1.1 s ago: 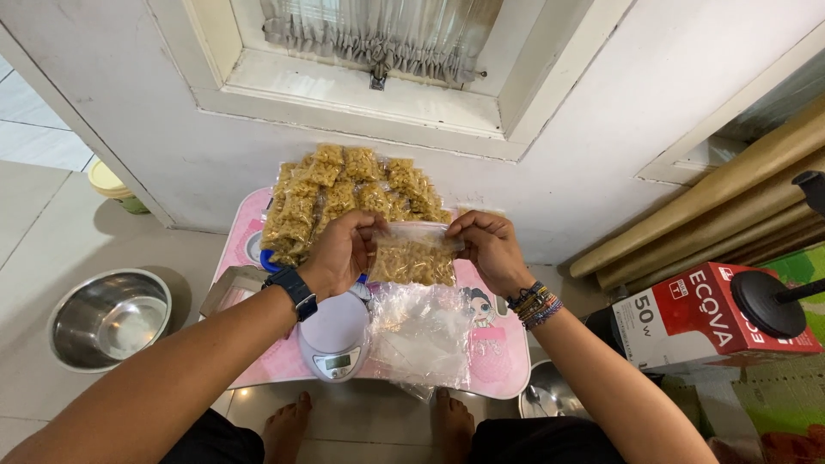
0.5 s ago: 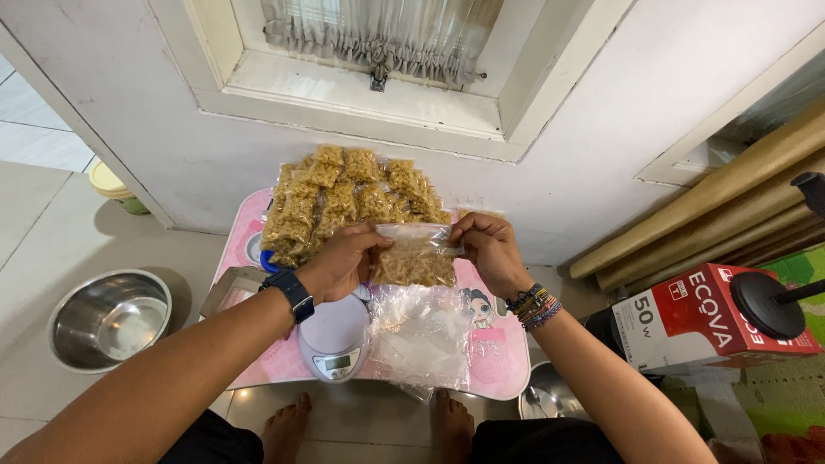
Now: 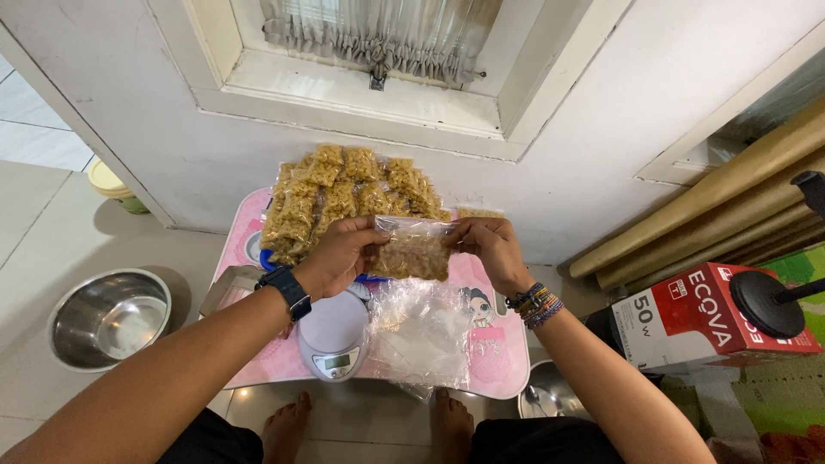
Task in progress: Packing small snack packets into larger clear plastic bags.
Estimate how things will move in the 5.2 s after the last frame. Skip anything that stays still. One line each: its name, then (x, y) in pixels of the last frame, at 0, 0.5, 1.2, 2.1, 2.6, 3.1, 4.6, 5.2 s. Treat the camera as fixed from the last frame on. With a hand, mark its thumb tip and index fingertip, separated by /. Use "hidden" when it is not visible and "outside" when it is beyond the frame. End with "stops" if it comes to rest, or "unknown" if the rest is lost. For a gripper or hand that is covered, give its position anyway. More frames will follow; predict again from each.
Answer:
clear zip bag of yellow snacks: (410, 250) (434, 248) (429, 224) (420, 239) (416, 241) (412, 244) (410, 239) (481, 237)
left hand: (384, 236)/(387, 232) (412, 270)/(431, 265) (396, 244)/(404, 240) (399, 235)/(392, 240) (401, 243)/(390, 239) (399, 249)/(383, 245) (398, 239)/(378, 237) (395, 237)/(379, 212)
right hand: (467, 238)/(451, 241) (449, 220)/(441, 244) (463, 213)/(461, 218) (436, 232)/(444, 232) (438, 234)/(446, 238) (427, 232)/(443, 238) (438, 240)/(441, 210) (504, 243)/(510, 220)

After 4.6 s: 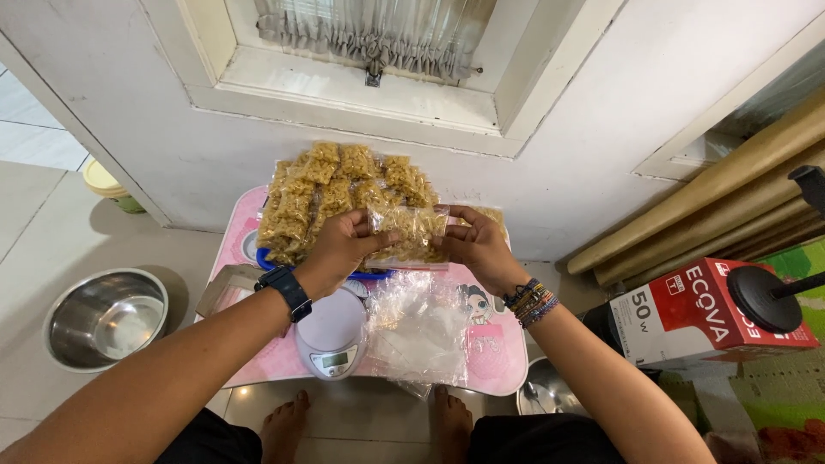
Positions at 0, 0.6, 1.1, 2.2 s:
clear zip bag of yellow snacks: (407, 237) (479, 234) (482, 259) (484, 262)
left hand: (395, 237)/(375, 235) (392, 235)/(376, 210) (398, 251)/(388, 222) (400, 257)/(392, 230)
right hand: (436, 238)/(439, 208) (503, 240)/(508, 217) (504, 260)/(511, 245) (509, 260)/(520, 246)

